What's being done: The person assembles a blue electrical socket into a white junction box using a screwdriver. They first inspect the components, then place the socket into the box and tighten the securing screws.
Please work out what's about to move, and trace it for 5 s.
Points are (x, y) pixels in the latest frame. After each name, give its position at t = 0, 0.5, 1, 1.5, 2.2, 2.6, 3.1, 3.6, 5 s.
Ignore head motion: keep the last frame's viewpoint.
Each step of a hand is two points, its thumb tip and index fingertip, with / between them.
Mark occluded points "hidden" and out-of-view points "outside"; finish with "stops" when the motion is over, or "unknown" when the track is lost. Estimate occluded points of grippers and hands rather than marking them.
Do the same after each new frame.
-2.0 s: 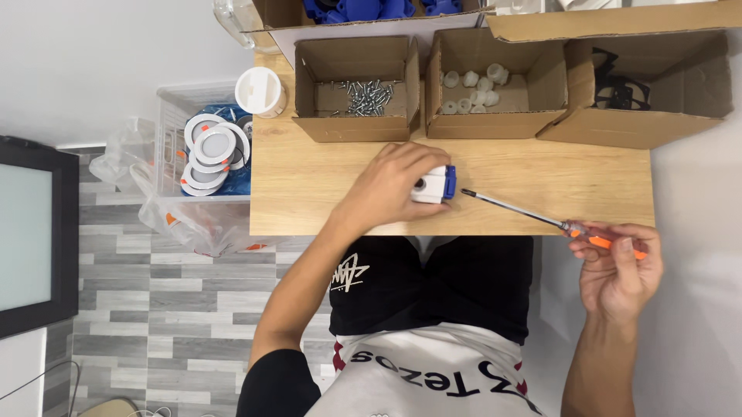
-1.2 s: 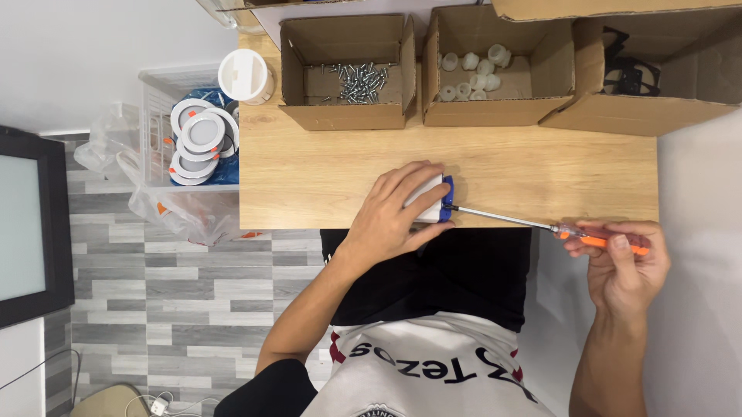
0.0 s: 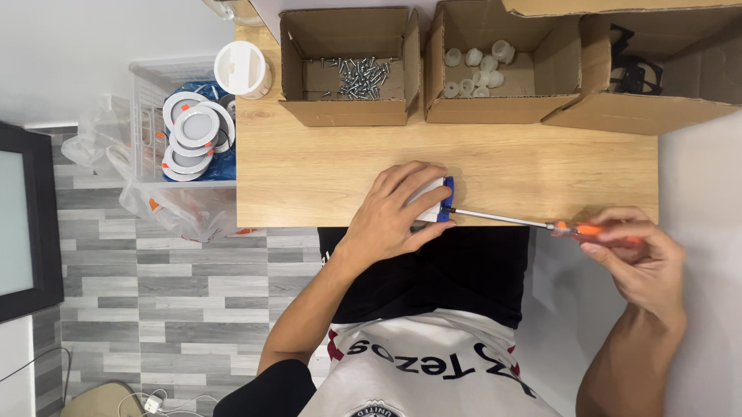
right hand: (587, 248)/(603, 238) (598, 232)/(593, 222) (586, 236)/(584, 211) (589, 244)/(608, 229) (583, 248)/(604, 219) (598, 237)/(601, 225) (600, 229)/(590, 224) (608, 242)/(594, 211) (590, 251)/(603, 218)

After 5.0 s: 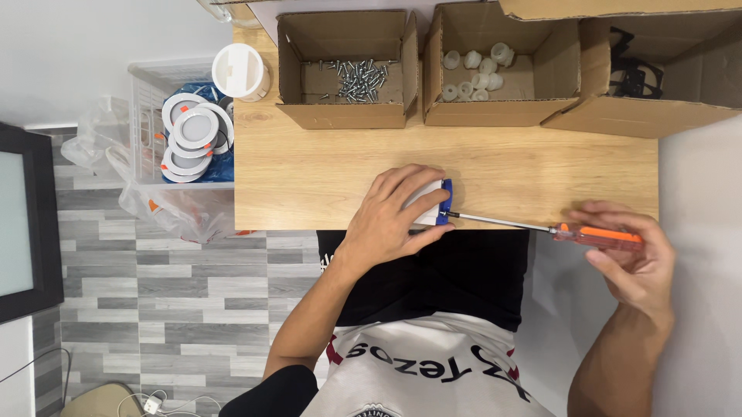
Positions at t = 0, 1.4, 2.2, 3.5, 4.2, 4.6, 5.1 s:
white junction box with blue socket: (431, 202) (425, 200) (425, 200) (429, 185) stops
orange-handled screwdriver: (562, 231) (580, 244) (586, 211) (569, 219) (568, 230) (569, 222) (563, 225)
left hand: (454, 224)/(445, 194) (419, 207)/(427, 210) (438, 202)/(436, 153) (448, 196)/(445, 181) (446, 198)/(447, 183) stops
right hand: (590, 255)/(602, 222) (601, 266)/(620, 272) (627, 228)/(639, 215) (627, 224)/(632, 216) (628, 231)/(617, 227) (605, 237)/(623, 220) (611, 209)/(590, 230)

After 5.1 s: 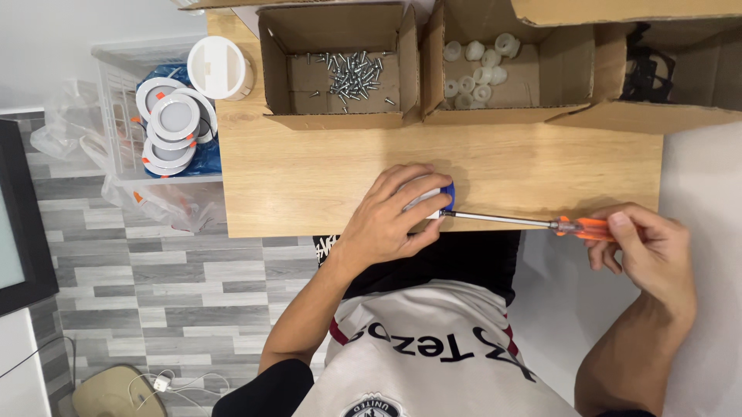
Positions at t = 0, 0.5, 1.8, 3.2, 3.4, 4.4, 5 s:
right hand: (613, 212)/(590, 231) (594, 246)/(616, 218) (594, 245)/(620, 227) (590, 243)/(614, 220) (607, 222)/(594, 220) (595, 245)/(633, 204) (601, 240)/(621, 220)

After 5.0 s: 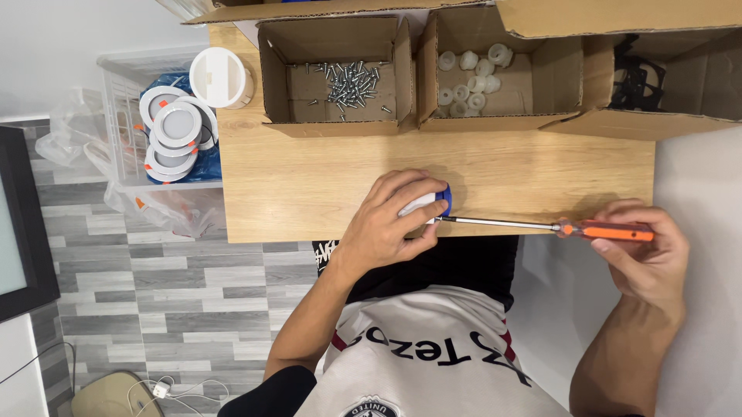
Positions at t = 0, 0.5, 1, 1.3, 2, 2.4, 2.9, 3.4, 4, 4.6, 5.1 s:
orange-handled screwdriver: (565, 228) (561, 236) (559, 236) (562, 237) (588, 252) (580, 236) (575, 225) (573, 221) (563, 228) (562, 227) (557, 223)
left hand: (435, 217)/(443, 205) (435, 217)/(444, 205) (435, 217)/(444, 205) (432, 217)/(437, 218) (443, 222)/(440, 219) (386, 110)/(374, 112) (452, 237)/(437, 180) (454, 221)/(439, 190) (445, 219)/(442, 202) (436, 219)/(443, 202) (434, 215)/(442, 204)
right hand: (596, 244)/(615, 223) (596, 245)/(599, 227) (591, 243)/(592, 227) (587, 258)/(608, 249) (614, 278)/(645, 276) (613, 260)/(633, 254) (627, 241)/(639, 227) (629, 232)/(639, 220) (617, 236)/(624, 229) (620, 234)/(619, 224) (600, 228)/(604, 220)

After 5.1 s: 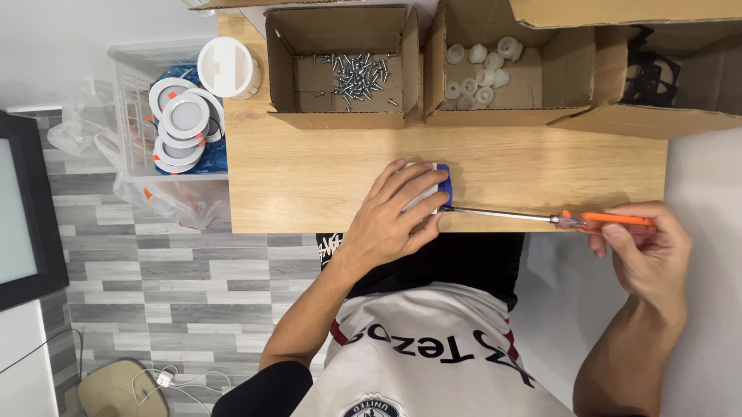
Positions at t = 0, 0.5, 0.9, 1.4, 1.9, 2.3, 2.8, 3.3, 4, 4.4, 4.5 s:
right hand: (608, 225)/(612, 218) (612, 219)/(589, 207) (597, 234)/(608, 222) (598, 220)/(591, 214) (574, 251)/(589, 203) (595, 228)/(603, 213) (599, 219)/(594, 211) (605, 223)/(591, 204) (611, 223)/(591, 207) (594, 234)/(619, 214) (589, 235)/(614, 210)

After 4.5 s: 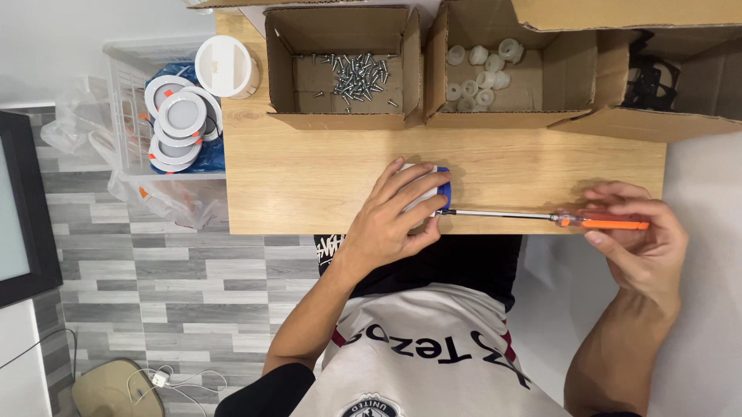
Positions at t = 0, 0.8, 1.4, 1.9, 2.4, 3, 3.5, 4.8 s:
white junction box with blue socket: (427, 189) (425, 190) (426, 189) (422, 190) (419, 190) (418, 182) (414, 176) (412, 183)
orange-handled screwdriver: (562, 218) (559, 226) (560, 229) (558, 226) (574, 237) (570, 206) (564, 217) (637, 149)
left hand: (434, 210)/(444, 202) (434, 210)/(443, 202) (435, 210)/(443, 202) (433, 211)/(440, 208) (441, 211)/(433, 218) (444, 207)/(438, 203) (442, 194)/(432, 195) (436, 205)/(429, 200)
right hand: (589, 238)/(614, 213) (605, 220)/(586, 219) (605, 227)/(586, 219) (602, 244)/(593, 207) (604, 261)/(619, 260) (595, 227)/(619, 225) (594, 237)/(617, 233) (694, 180)/(711, 164)

